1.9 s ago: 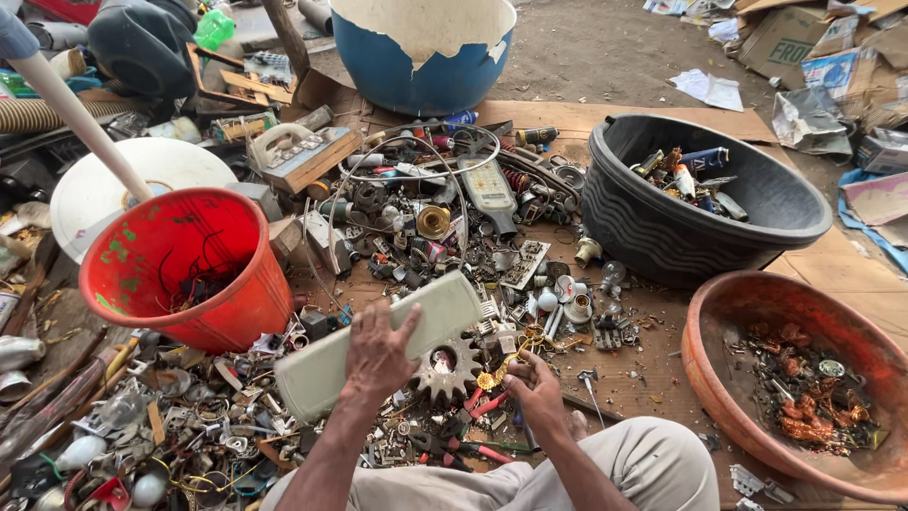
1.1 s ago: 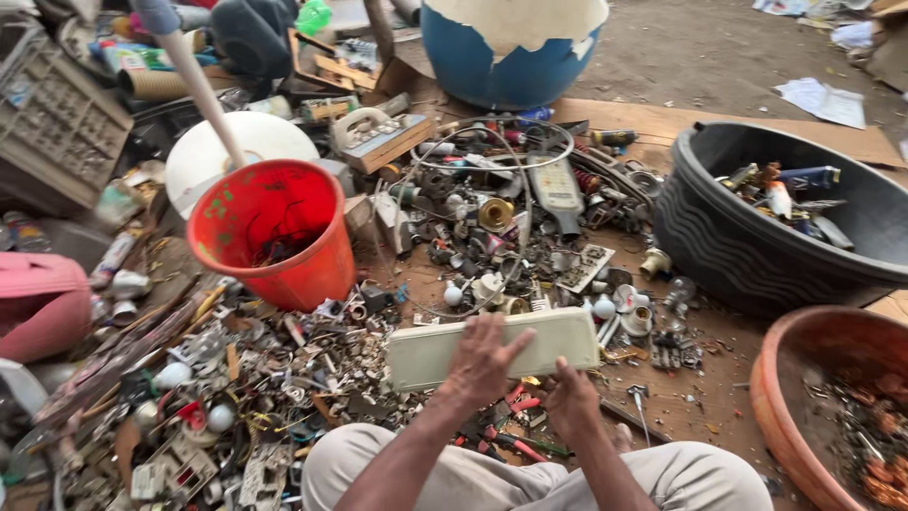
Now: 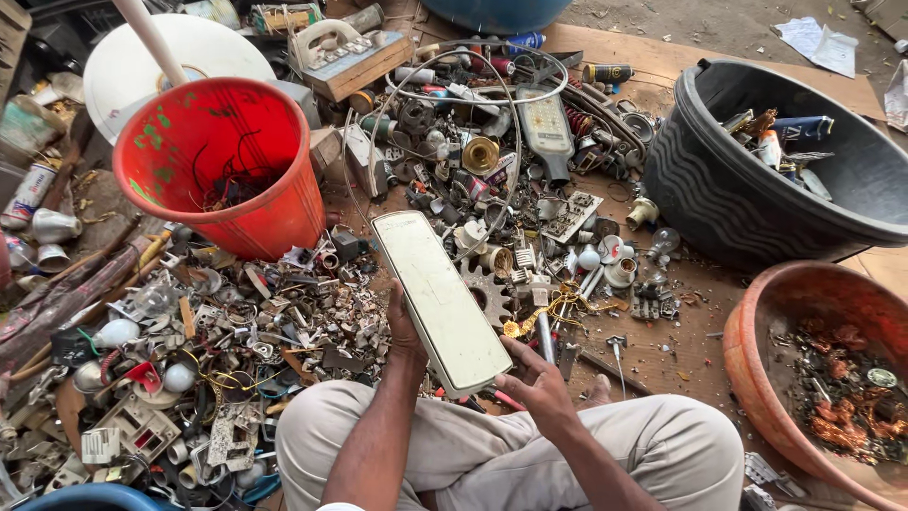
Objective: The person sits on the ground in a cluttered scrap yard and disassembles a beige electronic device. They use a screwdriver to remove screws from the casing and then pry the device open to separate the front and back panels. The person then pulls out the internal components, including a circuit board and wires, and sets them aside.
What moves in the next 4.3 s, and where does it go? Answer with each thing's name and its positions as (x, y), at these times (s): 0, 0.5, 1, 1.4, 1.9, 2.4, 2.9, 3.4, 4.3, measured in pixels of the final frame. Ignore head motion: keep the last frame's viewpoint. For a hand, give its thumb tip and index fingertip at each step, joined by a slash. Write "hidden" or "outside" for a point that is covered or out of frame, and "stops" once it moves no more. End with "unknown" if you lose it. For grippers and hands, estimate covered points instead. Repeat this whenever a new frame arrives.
beige hinged device case: (440, 301) (448, 308) (441, 305) (465, 308) (529, 270) (480, 279) (486, 291) (499, 292) (471, 288)
left hand: (394, 280)/(436, 264) (405, 283)/(439, 271) (401, 284)/(437, 268) (419, 294)/(459, 280) (474, 309)/(531, 332) (453, 231)/(453, 198) (315, 257)/(336, 253) (337, 266)/(345, 263) (382, 335)/(369, 310)
right hand: (498, 379)/(500, 341) (490, 381)/(504, 333) (489, 381)/(502, 338) (516, 364)/(530, 315) (568, 235)/(544, 200) (492, 251)/(472, 210) (670, 259)/(637, 236) (667, 262)/(668, 248) (605, 290)/(621, 271)

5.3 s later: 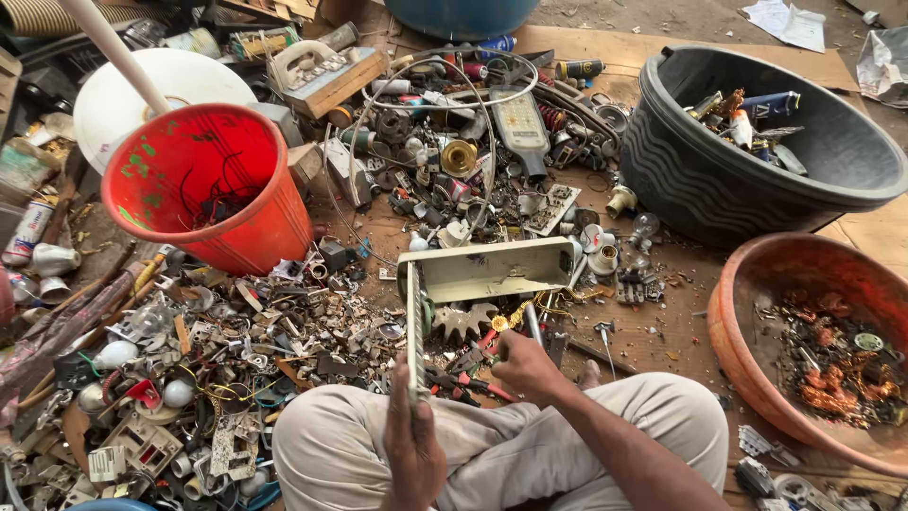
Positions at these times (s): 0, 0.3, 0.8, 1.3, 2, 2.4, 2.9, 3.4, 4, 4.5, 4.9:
beige hinged device case: (447, 291) (454, 302) (462, 304) (453, 300) (444, 299) (444, 298) (451, 298) stops
small green-handled screwdriver: (502, 355) (468, 330) (469, 363) (462, 317) (436, 302) (435, 302) (434, 296) stops
left hand: (421, 405)/(402, 368) (487, 450)/(463, 417) (437, 293)/(410, 276) (399, 287)/(412, 304) (388, 293)/(407, 306) (388, 293)/(407, 307) (391, 290)/(410, 302) (397, 290)/(414, 305) stops
right hand: (499, 365)/(497, 352) (470, 338)/(457, 332) (461, 364)/(450, 365) (457, 320)/(446, 317) (431, 308)/(428, 303) (430, 310)/(428, 304) (433, 303)/(426, 307) (441, 302)/(432, 300) (432, 293)/(442, 293) (445, 297)/(445, 294) (438, 287)/(448, 298)

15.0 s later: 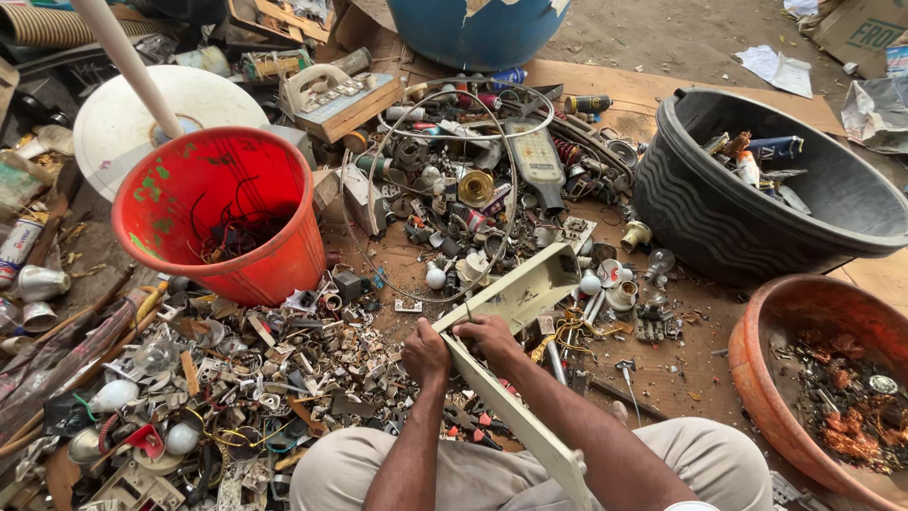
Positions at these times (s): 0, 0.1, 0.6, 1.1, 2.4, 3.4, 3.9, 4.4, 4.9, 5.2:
small green-handled screwdriver: (470, 315) (471, 314) (469, 314) (466, 315) (493, 339) (471, 338) stops
right hand: (456, 327)/(452, 329) (455, 329)/(452, 330) (453, 327)/(451, 328) (452, 325)/(450, 326) (490, 356)/(482, 333) (475, 347)/(472, 334) (473, 340)/(489, 352) (474, 344)/(485, 348) stops

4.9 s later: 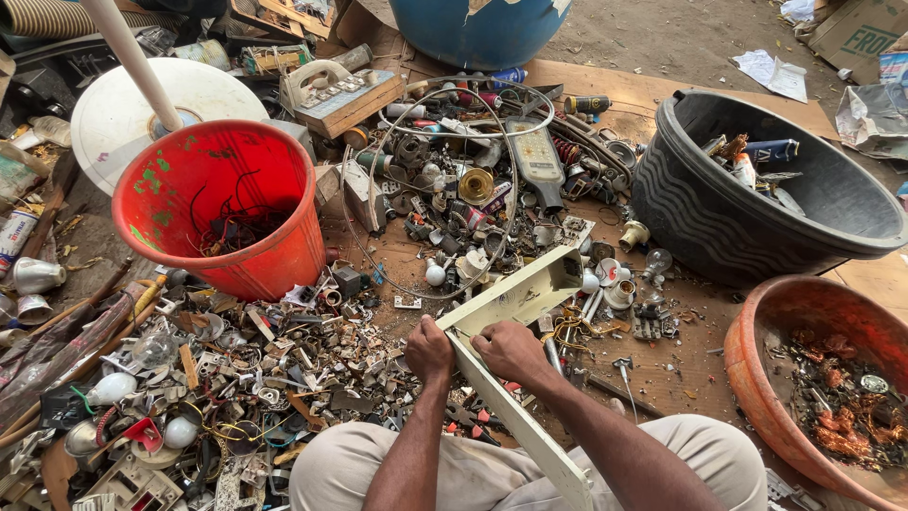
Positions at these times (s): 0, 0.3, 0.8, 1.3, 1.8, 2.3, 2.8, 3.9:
small green-handled screwdriver: (470, 334) (467, 334) (467, 333) (468, 332) (470, 331) (476, 319) (476, 310) hidden
right hand: (474, 341)/(482, 342) (473, 341)/(480, 339) (473, 331)/(484, 338) (476, 338)/(486, 331) (480, 340)/(484, 334) (457, 329)/(455, 329) (455, 323)/(454, 326) (526, 441)/(526, 402)

